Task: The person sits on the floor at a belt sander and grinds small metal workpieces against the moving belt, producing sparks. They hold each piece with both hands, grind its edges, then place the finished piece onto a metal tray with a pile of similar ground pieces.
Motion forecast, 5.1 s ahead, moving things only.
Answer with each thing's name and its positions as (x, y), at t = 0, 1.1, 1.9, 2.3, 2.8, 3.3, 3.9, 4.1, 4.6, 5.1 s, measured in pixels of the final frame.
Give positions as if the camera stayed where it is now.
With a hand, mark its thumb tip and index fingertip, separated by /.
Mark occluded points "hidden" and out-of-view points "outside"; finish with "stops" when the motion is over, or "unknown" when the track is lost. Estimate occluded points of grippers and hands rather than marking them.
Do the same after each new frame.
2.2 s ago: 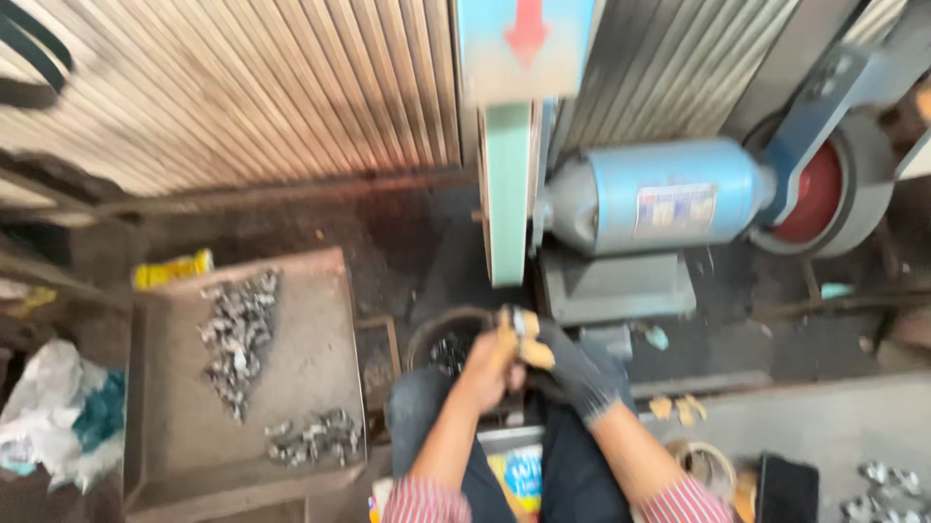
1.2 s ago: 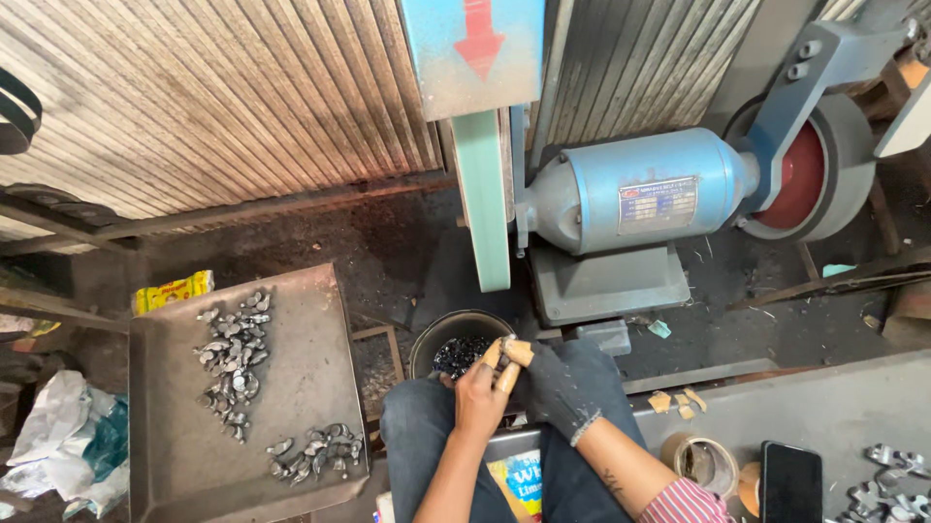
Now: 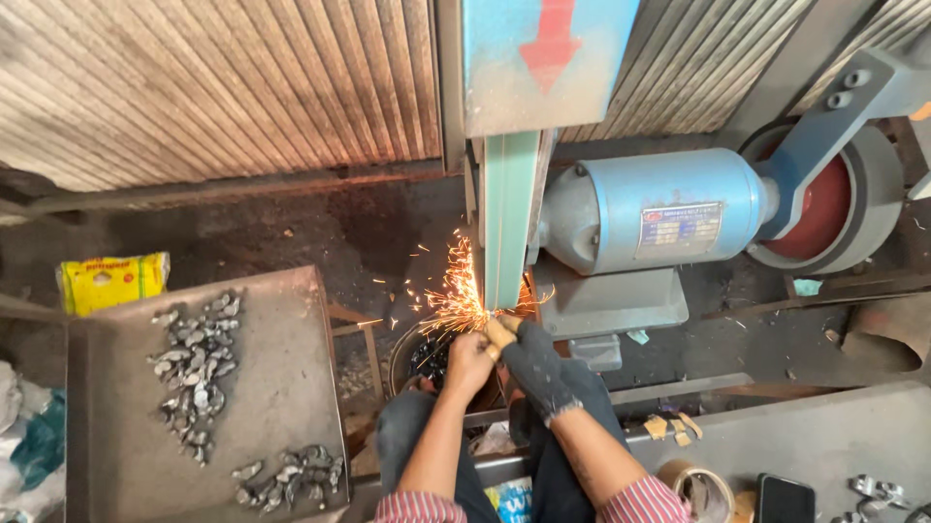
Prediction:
small metal workpiece: (490, 318) (460, 331) hidden hidden hidden hidden hidden hidden hidden hidden
small metal workpiece: hidden hidden (449, 369) (509, 337) (495, 342) (498, 357) (479, 366) (497, 317) (499, 326) (482, 315)
left hand: (502, 338)/(499, 336) (425, 353)/(407, 338) (430, 382)/(428, 373) (507, 355)/(515, 363) (491, 352)/(499, 354) (504, 368)/(491, 343) (497, 365)/(487, 357) (510, 343)/(510, 341) (503, 338)/(496, 332) (475, 310)/(471, 298)
right hand: (491, 324)/(492, 325) (469, 358)/(479, 328) (468, 382)/(453, 374) (502, 367)/(482, 347) (475, 369)/(468, 333) (504, 349)/(492, 346) (486, 357)/(481, 340) (498, 331)/(492, 326) (488, 328)/(491, 326) (491, 327)/(473, 319)

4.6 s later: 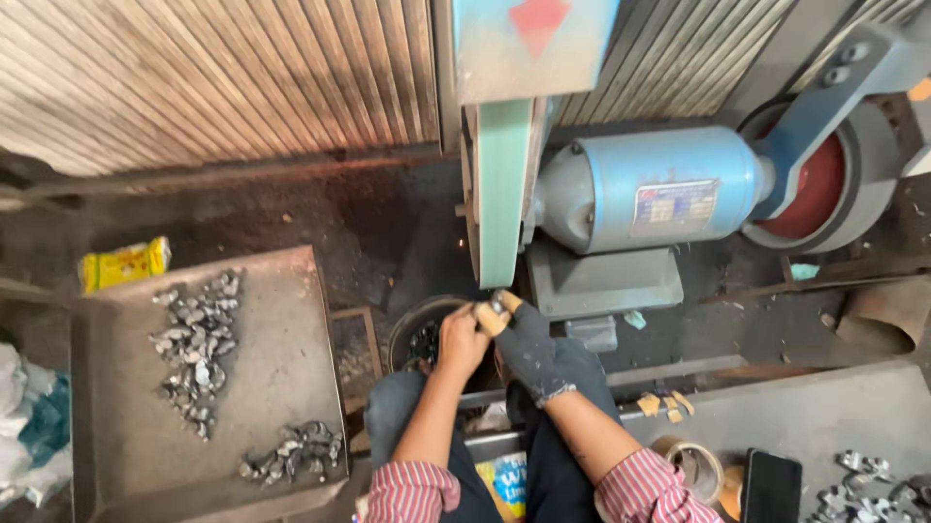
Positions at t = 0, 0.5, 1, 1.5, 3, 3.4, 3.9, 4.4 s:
small metal workpiece: (496, 307) (479, 296) hidden hidden hidden hidden hidden hidden
small metal workpiece: hidden hidden hidden hidden (497, 326) (497, 341) (459, 294) (496, 291)
left hand: (500, 319)/(493, 314) (472, 291)/(469, 280) (407, 344)/(384, 323) (313, 385)/(279, 377) (492, 336)/(495, 338) (498, 361)/(488, 336) (449, 282)/(452, 274) (510, 315)/(505, 309)
right hand: (484, 308)/(488, 307) (488, 307)/(470, 299) (465, 348)/(473, 317) (440, 379)/(446, 352) (481, 342)/(478, 333) (504, 347)/(502, 356) (454, 336)/(451, 298) (494, 306)/(498, 299)

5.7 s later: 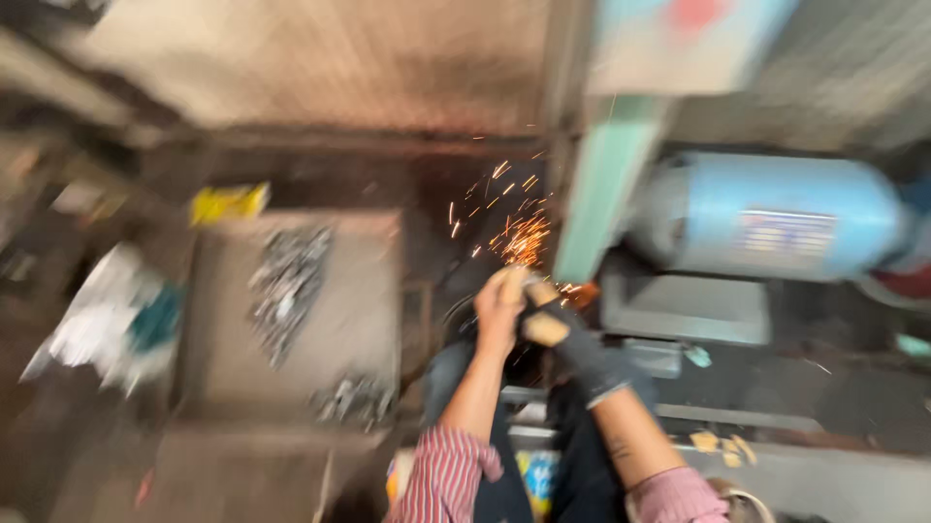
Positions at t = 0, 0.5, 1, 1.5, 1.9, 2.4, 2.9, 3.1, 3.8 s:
small metal workpiece: hidden hidden hidden (567, 378) (552, 301) (543, 353) (535, 286) (521, 285) (551, 298)
left hand: (526, 270)/(523, 257) (364, 362)/(339, 349) (445, 330)/(424, 301) (573, 390)/(579, 393) (548, 292)/(556, 299) (544, 357)/(548, 346) (534, 285)/(534, 272) (519, 282)/(522, 274) (567, 316)/(565, 315)
right hand: (526, 349)/(511, 300) (495, 368)/(503, 336) (520, 367)/(516, 353) (583, 375)/(549, 363) (527, 298)/(532, 306) (562, 353)/(577, 320) (536, 311)/(521, 293) (521, 327)/(518, 290) (556, 302)/(553, 303)

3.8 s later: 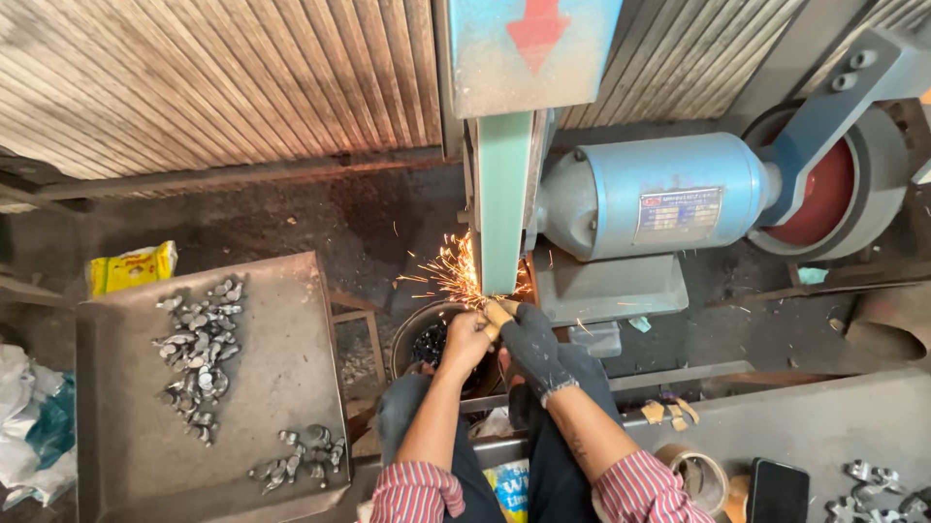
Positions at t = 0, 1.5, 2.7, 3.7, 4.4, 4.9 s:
small metal workpiece: hidden hidden (467, 357) (498, 330) (470, 294) (490, 338)
left hand: (506, 320)/(504, 319) (300, 409)/(268, 397) (466, 370)/(437, 334) (495, 332)/(504, 332) (469, 300)/(468, 286) (509, 347)/(509, 340)
right hand: (492, 310)/(490, 310) (442, 394)/(446, 355) (467, 361)/(460, 348) (480, 358)/(478, 325) (476, 322)/(463, 305) (495, 340)/(488, 338)

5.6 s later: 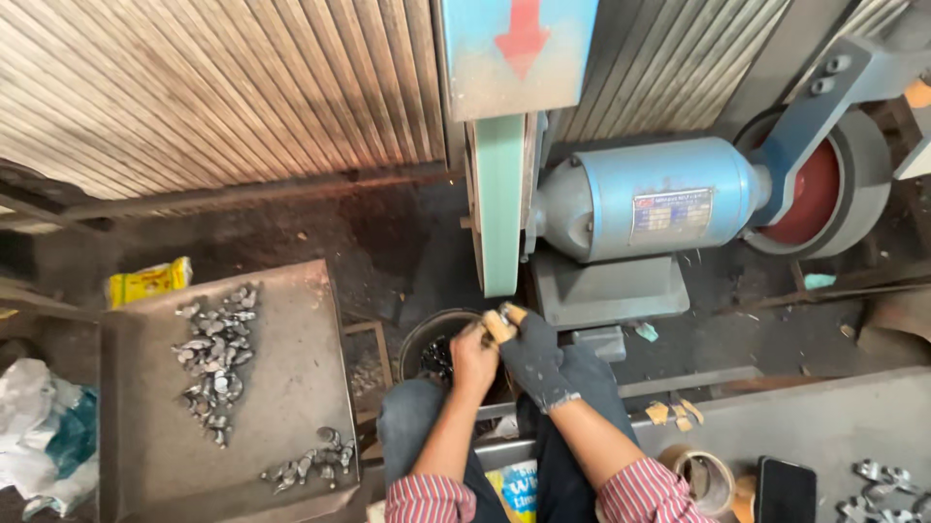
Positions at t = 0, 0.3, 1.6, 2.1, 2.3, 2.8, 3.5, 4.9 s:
small metal workpiece: hidden hidden (349, 382) (517, 382) (499, 308) (502, 338) (477, 307) (489, 313)
left hand: (507, 328)/(501, 321) (489, 322)/(488, 309) (375, 381)/(351, 373) (523, 389)/(532, 392) (498, 320)/(513, 326) (502, 351)/(507, 354) (462, 301)/(463, 288) (484, 317)/(481, 303)
right hand: (492, 318)/(502, 311) (497, 316)/(485, 315) (456, 395)/(457, 364) (527, 372)/(497, 372) (495, 339)/(484, 326) (498, 373)/(497, 323) (466, 329)/(455, 308) (495, 318)/(483, 314)

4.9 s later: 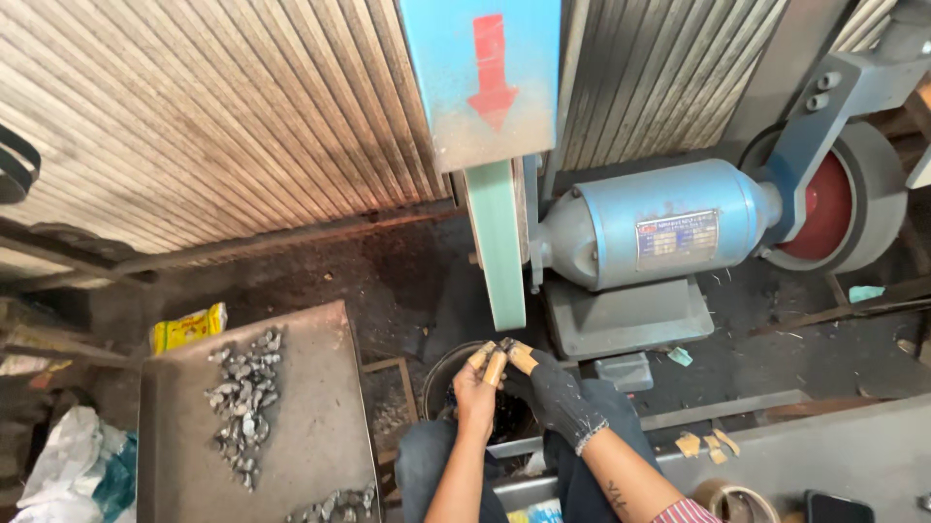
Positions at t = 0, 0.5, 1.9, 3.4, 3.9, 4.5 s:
small metal workpiece: (505, 346) (478, 352) hidden hidden hidden hidden
small metal workpiece: hidden hidden (515, 390) (523, 377) (479, 343) (508, 344)
left hand: (500, 350)/(498, 336) (458, 367)/(442, 355) (511, 410)/(503, 390) (522, 398)/(511, 374) (482, 350)/(486, 346) (528, 360)/(525, 361)
right hand: (511, 351)/(499, 348) (491, 378)/(488, 363) (524, 396)/(509, 398) (523, 386)/(522, 378) (490, 385)/(483, 348) (513, 349)/(513, 353)

